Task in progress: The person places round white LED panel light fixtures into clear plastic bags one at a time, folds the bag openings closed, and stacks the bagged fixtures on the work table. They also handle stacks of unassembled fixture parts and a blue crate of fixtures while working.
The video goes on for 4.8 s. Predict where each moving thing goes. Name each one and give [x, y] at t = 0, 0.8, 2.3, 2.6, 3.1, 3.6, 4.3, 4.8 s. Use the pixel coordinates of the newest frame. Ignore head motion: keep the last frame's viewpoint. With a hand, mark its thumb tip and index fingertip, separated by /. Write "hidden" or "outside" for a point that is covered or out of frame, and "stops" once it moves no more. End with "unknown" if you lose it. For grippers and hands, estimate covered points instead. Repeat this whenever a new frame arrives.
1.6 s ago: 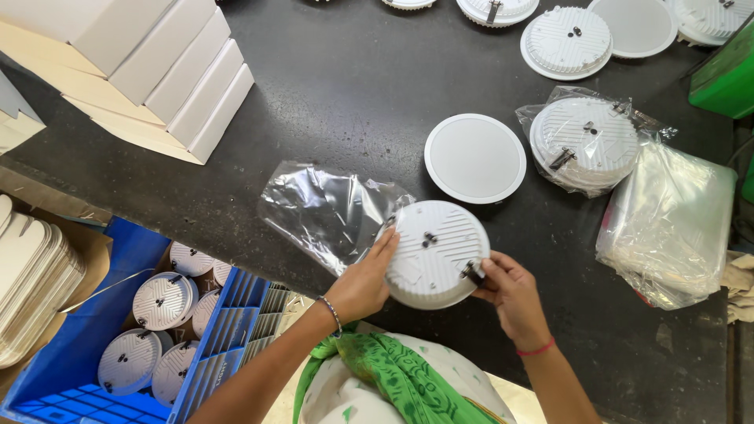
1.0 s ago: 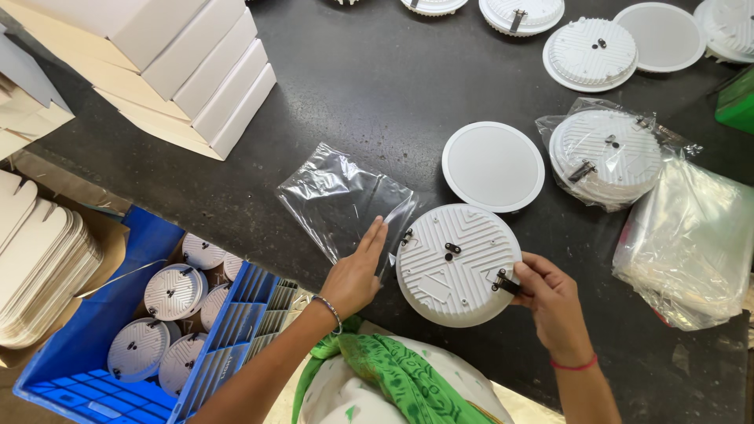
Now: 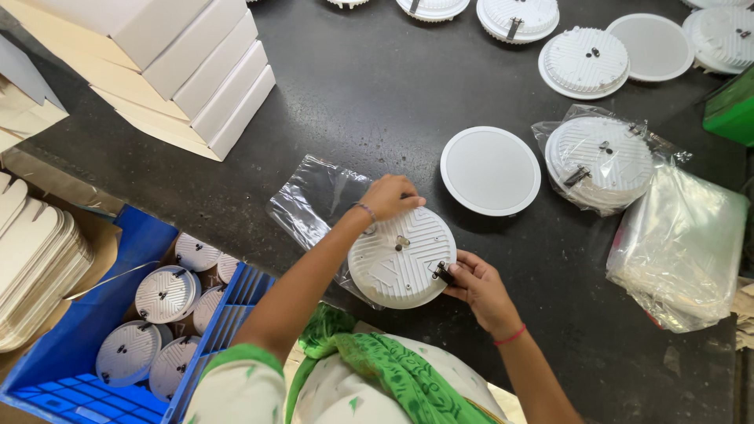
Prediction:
round white LED panel light: [402, 256] [401, 239] [406, 279] [409, 291] [418, 301] [412, 302] [420, 308] [468, 241]
clear plastic bag: [320, 208] [402, 212] [410, 256] [407, 268] [420, 285] [416, 289] [422, 300] [466, 241]
left hand: [422, 201]/[416, 197] [378, 276]/[363, 274] [367, 212]/[370, 220] [377, 222]/[379, 227] [410, 236]/[403, 227] [408, 257]/[397, 229] [375, 280]/[406, 263] [370, 247]/[367, 205]
right hand: [454, 266]/[444, 255] [444, 269]/[440, 257] [459, 226]/[441, 220] [424, 256]/[413, 245] [417, 240]/[416, 246] [418, 249]/[407, 250] [414, 257]/[407, 261] [531, 217]/[522, 212]

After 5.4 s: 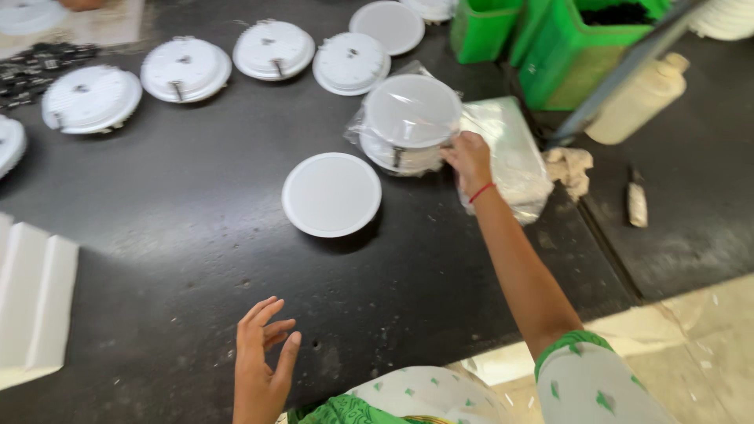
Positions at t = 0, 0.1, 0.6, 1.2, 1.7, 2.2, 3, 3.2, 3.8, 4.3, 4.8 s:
clear plastic bag: hidden hidden hidden [504, 293] [406, 286] [292, 336] [284, 342] [236, 331] [238, 378] [220, 388] [206, 284]
left hand: [293, 336]/[277, 305] [307, 331]/[295, 300] [448, 299]/[452, 281] [468, 268]/[452, 227] [357, 273]/[335, 261] [211, 301]/[212, 297] [150, 309]/[174, 338] [110, 279]/[106, 316] [162, 423]/[163, 361] [196, 363]/[181, 329] [166, 281]/[166, 258]
right hand: [454, 130]/[454, 125] [453, 167]/[452, 162] [522, 216]/[529, 197] [467, 242]/[463, 235] [414, 231]/[404, 226] [324, 244]/[319, 237] [266, 237]/[274, 251] [204, 212]/[223, 217] [287, 303]/[266, 302] [364, 239]/[352, 207] [351, 232]/[335, 203]

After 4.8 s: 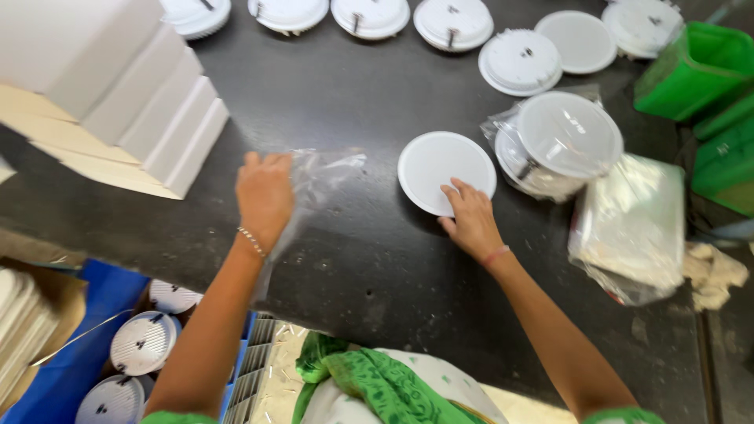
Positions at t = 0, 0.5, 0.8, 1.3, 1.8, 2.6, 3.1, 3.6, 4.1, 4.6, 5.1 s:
round white LED panel light: [445, 173] [445, 173] [445, 173] [446, 173] [467, 159] [442, 262] [397, 240] [347, 221] [313, 189] [313, 184] [398, 299]
clear plastic bag: [309, 194] [273, 208] [266, 168] [318, 185] [337, 191] [347, 204] [317, 202] [307, 198] [307, 196] [317, 186] [399, 275]
left hand: [283, 176]/[291, 157] [218, 181]/[245, 143] [207, 228]/[235, 188] [321, 245]/[341, 220] [359, 241]/[375, 221] [386, 241]/[394, 222] [376, 233]/[379, 225] [366, 229]/[370, 218] [317, 274]/[298, 208] [329, 213]/[337, 203] [349, 228]/[352, 233]
right hand: [442, 217]/[443, 184] [312, 201]/[311, 202] [288, 107]/[288, 101] [437, 220]/[438, 189] [504, 184]/[501, 172] [497, 268]/[485, 264] [443, 251]/[433, 248] [392, 233]/[383, 229] [351, 198]/[344, 195] [382, 199]/[375, 196] [421, 244]/[404, 242]

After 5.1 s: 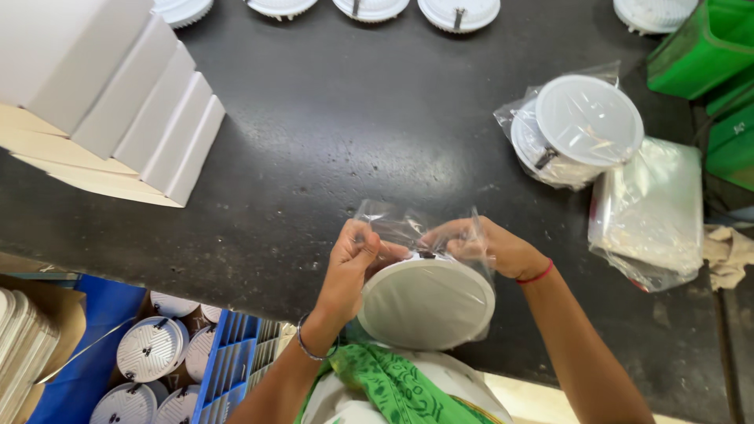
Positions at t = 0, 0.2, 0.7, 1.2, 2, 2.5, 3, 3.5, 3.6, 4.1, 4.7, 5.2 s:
round white LED panel light: [425, 303] [431, 308] [444, 317] [449, 321] [446, 321] [457, 297] [605, 103] [588, 113] stops
clear plastic bag: [424, 277] [429, 287] [444, 302] [452, 307] [448, 313] [460, 291] [608, 99] [589, 110] stops
round white LED panel light: [458, 9] [458, 9] [458, 9] [458, 9] [458, 9] [458, 9] [458, 9] [458, 9] [458, 9] outside [452, 17] [462, 232]
left hand: [369, 231]/[372, 236] [387, 240]/[385, 242] [426, 252]/[420, 243] [455, 294]/[458, 270] [430, 288]/[449, 275] [427, 260]/[419, 217] [342, 255]/[324, 218] [291, 250]/[279, 227] [295, 243]/[285, 221] [308, 235]/[308, 227] [308, 225]/[307, 215] [344, 0]/outside
right hand: [446, 245]/[426, 242] [445, 271]/[428, 260] [444, 277]/[440, 272] [450, 273]/[441, 266] [450, 270]/[450, 270] [481, 278]/[477, 261] [578, 152]/[582, 141] [479, 133]/[484, 122] [441, 109]/[441, 98] [450, 11]/[454, 13] [453, 46]/[456, 30] [495, 233]/[505, 228]

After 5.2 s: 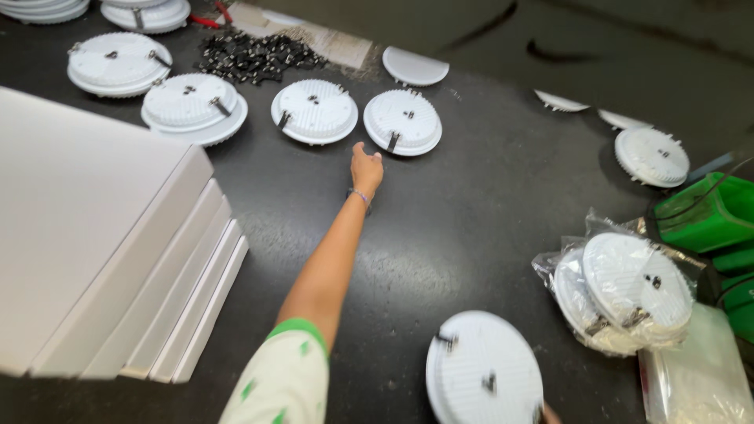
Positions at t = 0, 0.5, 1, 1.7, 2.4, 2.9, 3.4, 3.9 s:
round white LED panel light: [485, 371] [480, 383] [473, 397] [558, 326] [500, 285] stops
round white LED panel light: [402, 121] [399, 145] [350, 325] [339, 285] [400, 252] stops
round white LED panel light: hidden hidden [356, 337] [359, 378] stops
left hand: [384, 140]/[362, 125] [380, 154]/[369, 136] [304, 358]/[302, 326] [297, 335]/[292, 309] [414, 306]/[420, 294] outside outside outside

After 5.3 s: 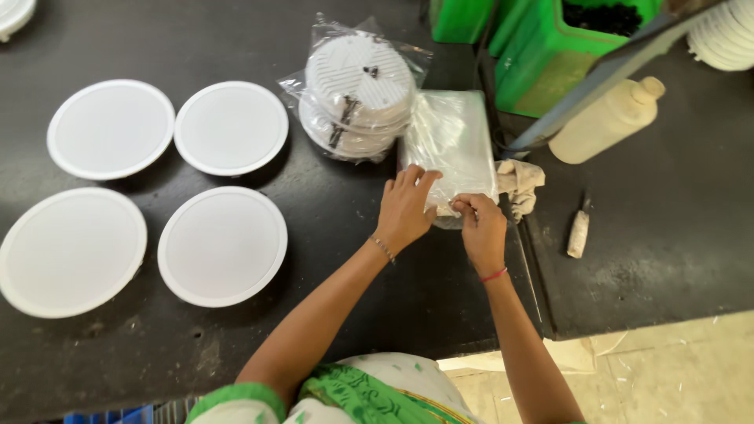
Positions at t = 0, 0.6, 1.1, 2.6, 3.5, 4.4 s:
round white LED panel light: [222, 246] [222, 246] [222, 246] [222, 246] [222, 246] [239, 214]
clear plastic bag: hidden [450, 198] [492, 218] [206, 294] outside outside
left hand: [436, 206]/[439, 176] [431, 189]/[438, 184] [434, 194]/[445, 184] [85, 265]/[100, 268] outside outside
right hand: [460, 202]/[457, 198] [446, 220]/[447, 223] [559, 235]/[554, 236] [241, 207]/[244, 212] outside [264, 252]/[257, 236]

